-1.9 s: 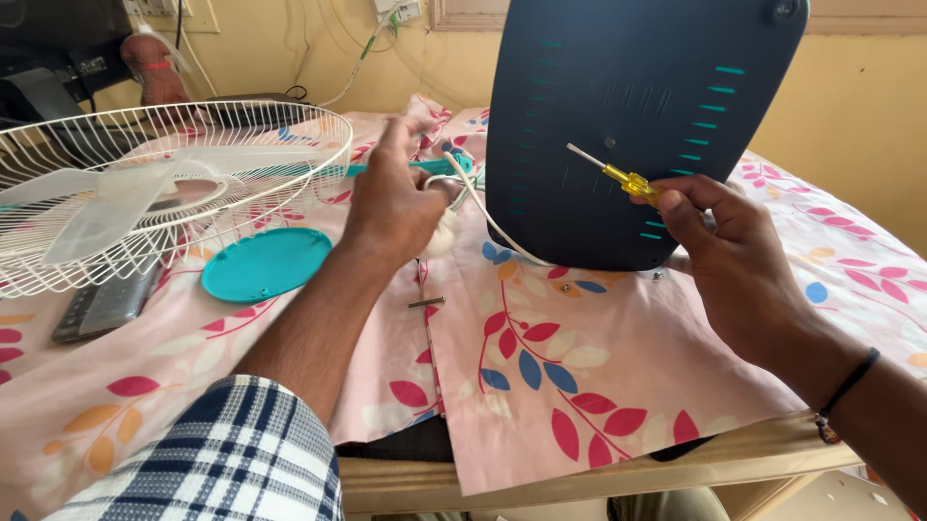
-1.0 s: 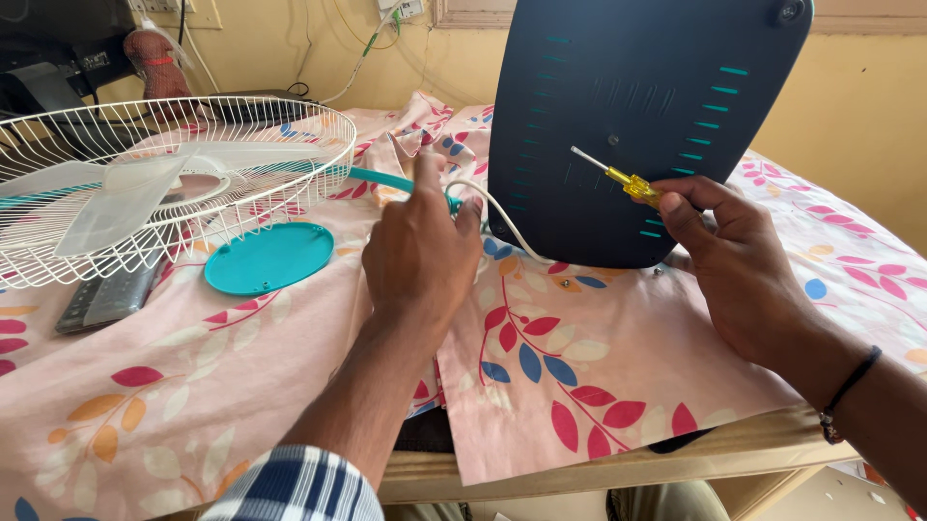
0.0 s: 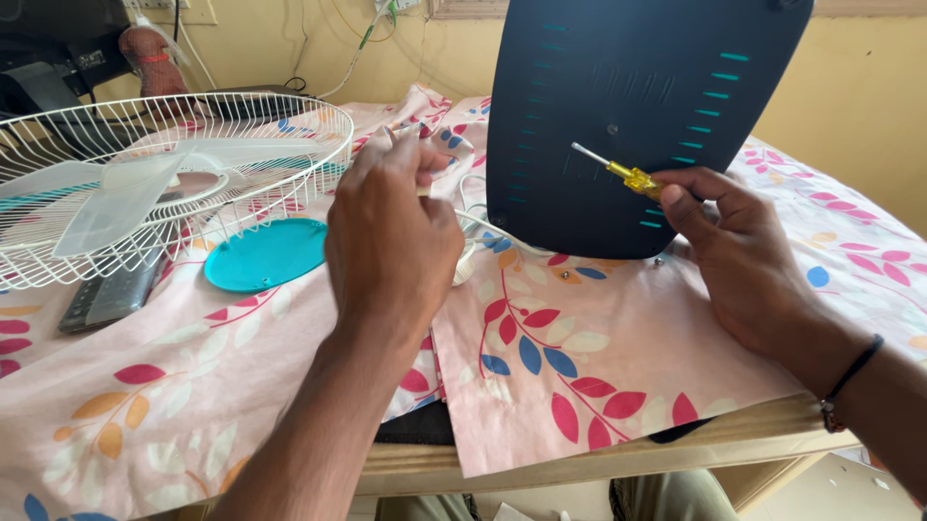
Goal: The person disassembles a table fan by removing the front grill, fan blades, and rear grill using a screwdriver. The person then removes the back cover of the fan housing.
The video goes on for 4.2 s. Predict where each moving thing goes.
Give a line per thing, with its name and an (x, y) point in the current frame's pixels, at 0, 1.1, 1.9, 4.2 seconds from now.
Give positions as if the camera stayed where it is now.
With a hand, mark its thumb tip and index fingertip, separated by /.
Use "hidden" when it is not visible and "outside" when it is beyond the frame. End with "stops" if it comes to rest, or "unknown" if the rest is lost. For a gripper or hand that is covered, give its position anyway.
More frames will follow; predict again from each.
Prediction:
yellow-handled screwdriver: (636, 179) (758, 138) (740, 96) (818, 38)
table fan body with dark base: (627, 123) (624, 115) (601, 112) hidden
left hand: (426, 197)/(433, 167) (602, 14)/outside (589, 14)/outside unknown
right hand: (669, 192)/(646, 187) (781, 166)/(780, 159) (737, 126)/(732, 116) (833, 41)/(807, 35)

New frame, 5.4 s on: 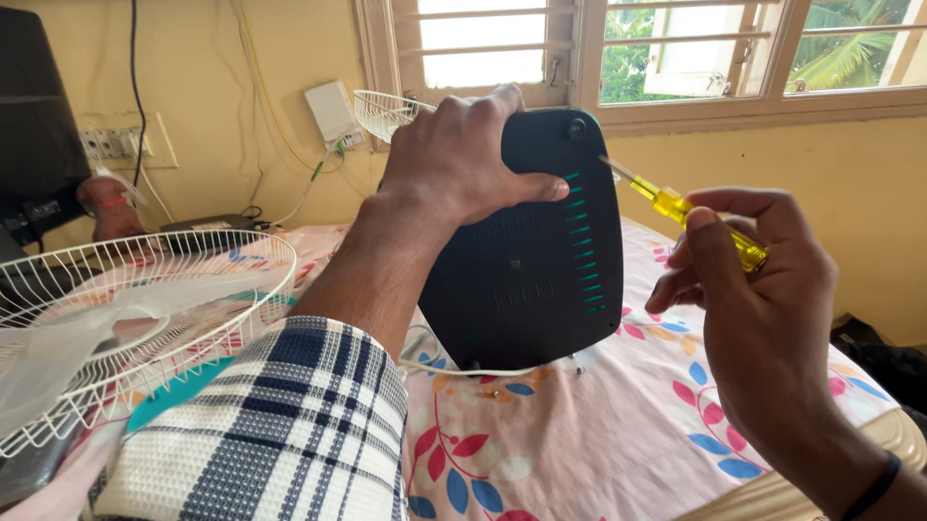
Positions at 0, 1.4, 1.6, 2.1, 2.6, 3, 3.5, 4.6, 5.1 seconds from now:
yellow-handled screwdriver: (678, 210) (659, 183) (658, 181) (653, 173) (653, 173) (655, 165) (669, 160) (662, 176) (668, 175)
left hand: (570, 196)/(511, 110) (589, 176)/(511, 136) (589, 178)/(507, 134) (589, 178)/(512, 125) (590, 179)/(511, 129) (590, 175)/(514, 126) (602, 180)/(522, 127) (592, 179)/(517, 121) (554, 211)/(508, 105)
right hand: (701, 216)/(689, 213) (675, 183)/(661, 186) (669, 182)/(661, 184) (654, 173)/(653, 174) (654, 183)/(651, 166) (668, 185)/(644, 149) (669, 162)/(671, 158) (659, 178)/(667, 163) (659, 181)/(664, 177)

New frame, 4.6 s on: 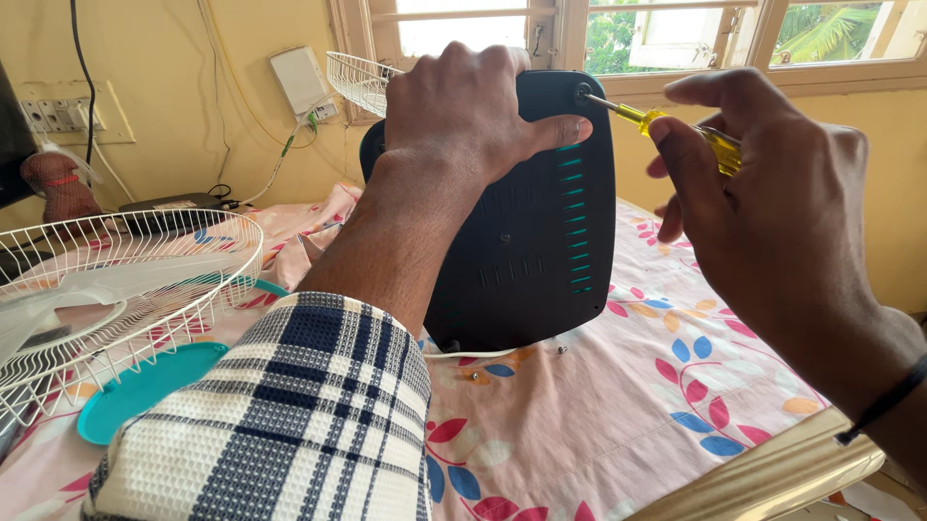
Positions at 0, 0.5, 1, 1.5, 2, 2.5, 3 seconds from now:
left hand: (585, 136)/(505, 74) (545, 171)/(495, 56) (531, 142)/(490, 66) (541, 139)/(498, 65) (545, 140)/(502, 66) (552, 138)/(503, 59) (554, 136)/(510, 60)
right hand: (657, 128)/(665, 113) (657, 132)/(662, 129) (652, 114)/(651, 127) (654, 114)/(685, 128) (644, 140)/(677, 142) (653, 139)/(680, 103) (646, 139)/(644, 112)

